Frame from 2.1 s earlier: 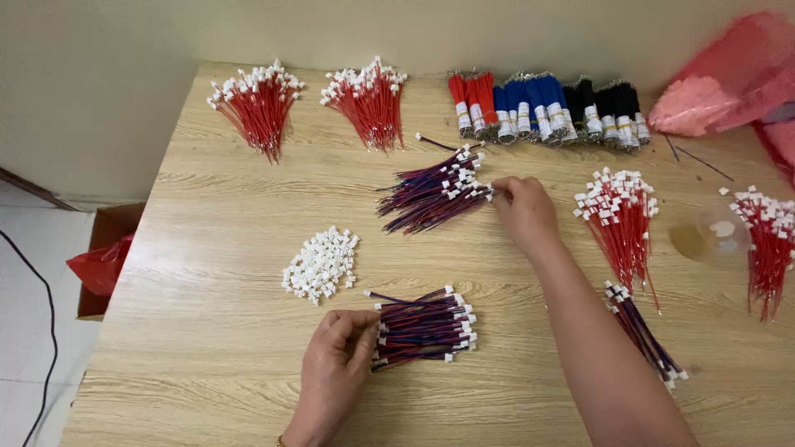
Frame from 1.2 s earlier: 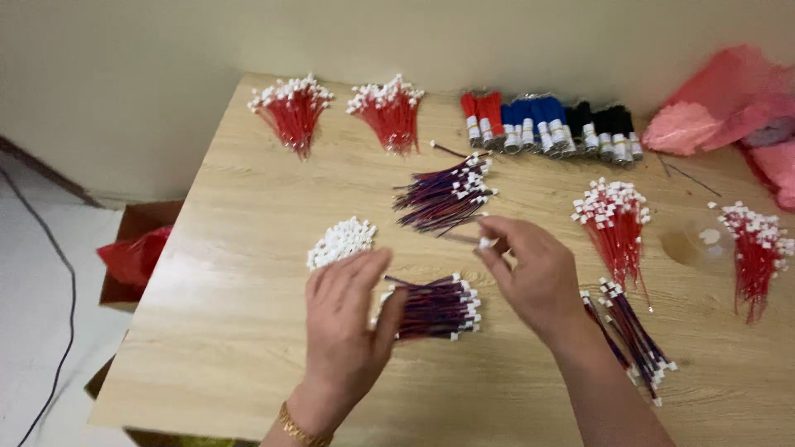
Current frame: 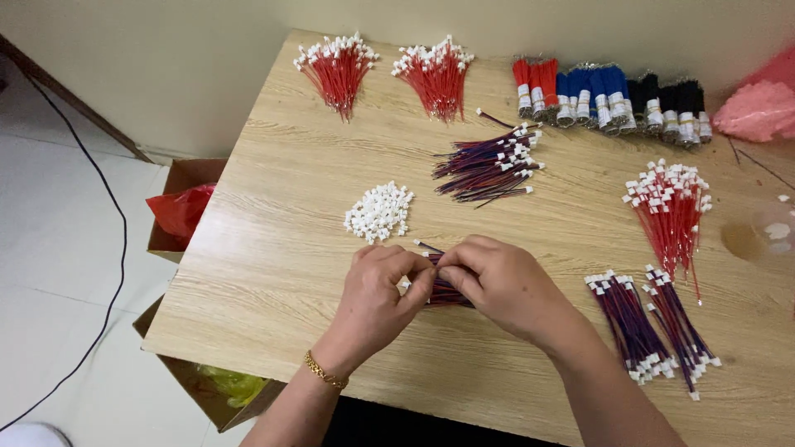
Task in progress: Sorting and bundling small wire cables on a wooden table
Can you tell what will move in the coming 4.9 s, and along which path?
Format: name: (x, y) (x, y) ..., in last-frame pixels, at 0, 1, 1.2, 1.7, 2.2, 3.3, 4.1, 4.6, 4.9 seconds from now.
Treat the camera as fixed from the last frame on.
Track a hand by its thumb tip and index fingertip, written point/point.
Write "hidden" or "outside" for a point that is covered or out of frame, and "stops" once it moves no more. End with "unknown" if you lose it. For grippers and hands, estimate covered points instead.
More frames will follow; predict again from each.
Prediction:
red and blue wire cable with white plug: (437, 264) (442, 254) (435, 261) (435, 258) (433, 263) (467, 257) (466, 279) (469, 278) (463, 281)
small white plastic connector: hidden hidden hidden hidden hidden (402, 238) (425, 270) (429, 274) (435, 275)
left hand: (433, 272)/(432, 278) (420, 262)/(424, 263) (418, 263)/(421, 263) (418, 259)/(429, 260) (422, 265)/(426, 267) (406, 243)/(402, 240) (417, 272)/(422, 262) (422, 276)/(427, 266) (428, 278)/(431, 269)
right hand: (445, 272)/(442, 272) (447, 265)/(440, 247) (439, 266)/(431, 264) (440, 261)/(441, 264) (435, 271)/(437, 277) (443, 260)/(443, 264) (440, 285)/(443, 290) (447, 285)/(449, 293) (445, 285)/(449, 291)

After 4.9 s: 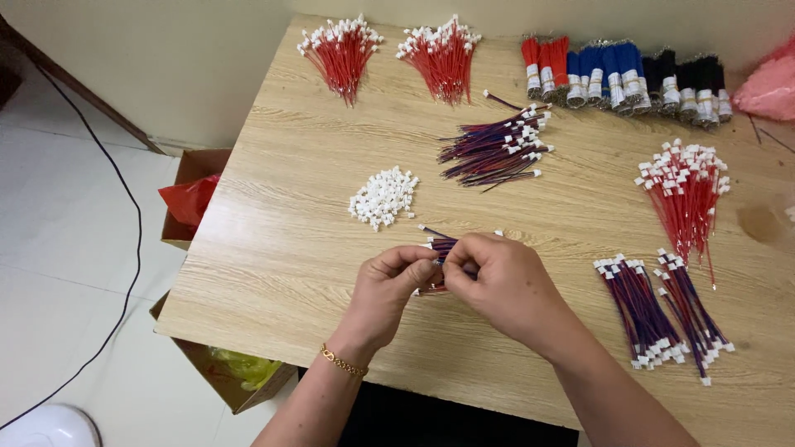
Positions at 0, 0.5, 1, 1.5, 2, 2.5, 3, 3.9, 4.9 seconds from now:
red and blue wire cable with white plug: (466, 266) (463, 261) (464, 259) (463, 258) (459, 247) (464, 235) hidden hidden hidden
red and blue wire cable with white plug: (509, 179) (509, 179) (509, 179) (509, 179) (509, 179) (507, 175) (502, 180) (485, 242) (456, 259)
small white plastic connector: (439, 261) (439, 256) (430, 252) (432, 252) (439, 239) (425, 234) hidden hidden hidden
left hand: (431, 263)/(434, 254) (438, 259)/(442, 252) (422, 250)/(430, 244) (425, 250)/(431, 243) (437, 246)/(441, 239) (420, 245)/(424, 233) (439, 241)/(434, 214) (429, 261)/(435, 264) (442, 262)/(447, 258)
right hand: (446, 270)/(451, 275) (444, 263)/(448, 273) (442, 264)/(444, 263) (448, 258)/(452, 259) (446, 250)/(447, 248) (528, 172)/(535, 169) (539, 170)/(542, 165) (540, 217)/(538, 224) (465, 265)/(467, 273)

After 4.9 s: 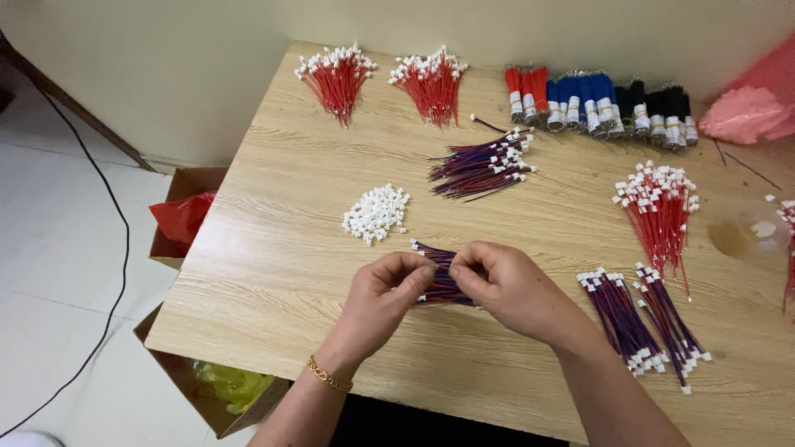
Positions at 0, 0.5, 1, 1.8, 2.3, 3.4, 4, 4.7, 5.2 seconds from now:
red and blue wire cable with white plug: (445, 267) (436, 261) (433, 263) (434, 265) (435, 265) (433, 262) (436, 264) (431, 268) (461, 249)
left hand: (432, 271)/(436, 267) (424, 264)/(426, 265) (430, 264)/(437, 265) (425, 266)/(430, 266) (429, 264)/(436, 263) (432, 266)/(435, 263) (432, 268)/(435, 262) (422, 270)/(424, 272) (407, 226)/(403, 229)
right hand: (454, 273)/(456, 281) (446, 263)/(445, 271) (439, 269)/(439, 271) (437, 272)/(441, 275) (437, 272)/(438, 277) (439, 267)/(436, 271) (441, 270)/(438, 273) (435, 276)/(434, 279) (446, 259)/(443, 261)

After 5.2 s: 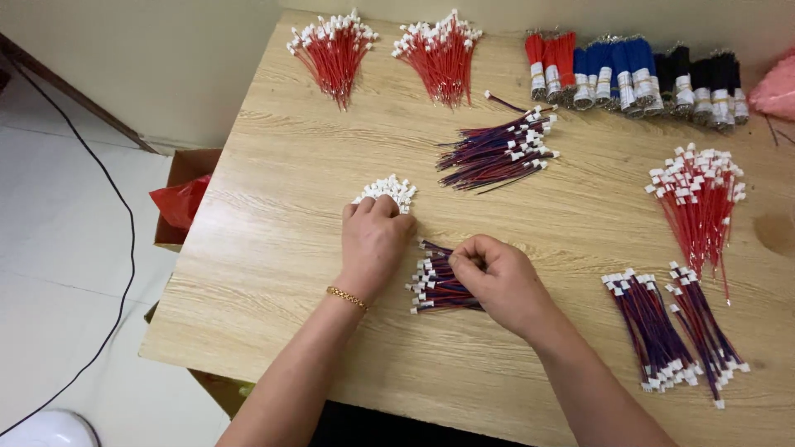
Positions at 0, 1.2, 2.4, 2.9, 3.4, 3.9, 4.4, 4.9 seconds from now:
red and blue wire cable with white plug: (475, 261) (479, 291) (466, 289) (468, 294) (469, 293) (466, 287) (462, 282) (467, 255)
small white plastic connector: hidden (436, 282) (436, 283) (428, 277) (432, 280) (432, 275) (436, 271) (429, 254)
left hand: (413, 224)/(409, 227) (423, 279)/(437, 273) (428, 278)/(438, 272) (416, 272)/(428, 267) (418, 276)/(430, 269) (419, 271)/(431, 265) (428, 270)/(438, 266) (421, 267)/(424, 255)
right hand: (456, 267)/(453, 268) (453, 300)/(456, 303) (445, 293)/(443, 297) (444, 298)/(444, 296) (450, 292)/(455, 294) (448, 285)/(456, 288) (441, 281)/(448, 282) (537, 170)/(544, 164)

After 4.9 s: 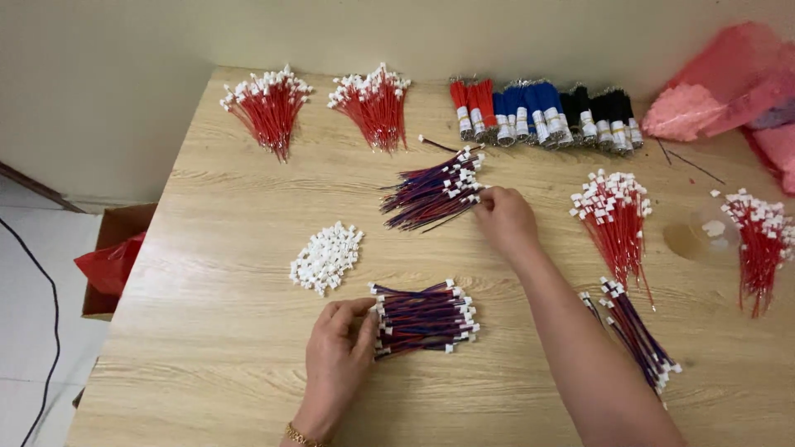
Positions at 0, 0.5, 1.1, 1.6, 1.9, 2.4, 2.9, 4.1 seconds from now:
red and blue wire cable with white plug: (450, 215) (452, 225) (436, 334) (435, 319) (406, 338) (398, 322) (400, 327) (402, 332)
left hand: (372, 316)/(375, 303) (365, 312)/(364, 290) (428, 350)/(438, 331) (380, 338)/(390, 340) (399, 350)/(404, 352) (377, 330)/(386, 321) (386, 334)/(391, 327) (394, 343)/(395, 337)
right hand: (474, 205)/(479, 199) (488, 225)/(496, 216) (442, 350)/(442, 336) (492, 311)/(487, 298) (419, 342)/(415, 331) (416, 340)/(418, 342) (414, 341)/(417, 346) (411, 336)/(416, 351)

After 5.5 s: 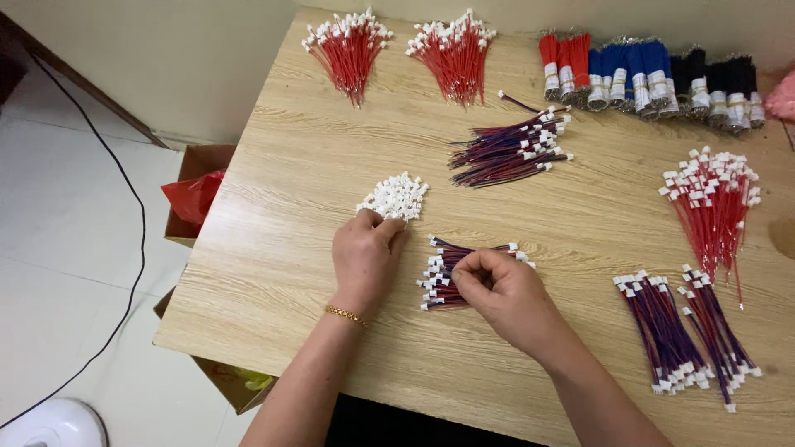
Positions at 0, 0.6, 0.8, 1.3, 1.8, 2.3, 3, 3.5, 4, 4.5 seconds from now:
red and blue wire cable with white plug: (482, 274) (489, 273) (487, 280) (494, 292) (489, 293) (487, 294) (484, 298) (472, 284) (480, 291) (478, 291)
small white plastic connector: hidden (419, 245) (437, 265) (449, 280) (447, 284) (445, 283) (451, 292) (446, 281) stops
left hand: (403, 233)/(399, 226) (420, 253)/(414, 241) (428, 268)/(431, 259) (443, 287)/(445, 272) (441, 288)/(445, 275) (440, 288)/(444, 275) (445, 291)/(450, 280) (439, 283)/(444, 272) stops
right hand: (458, 281)/(453, 280) (465, 277)/(462, 274) (463, 285)/(460, 282) (470, 296)/(472, 297) (469, 296)/(472, 299) (463, 301)/(469, 305) (464, 299)/(469, 303) (457, 296)/(450, 286) (463, 294)/(465, 295) (462, 289)/(466, 293)

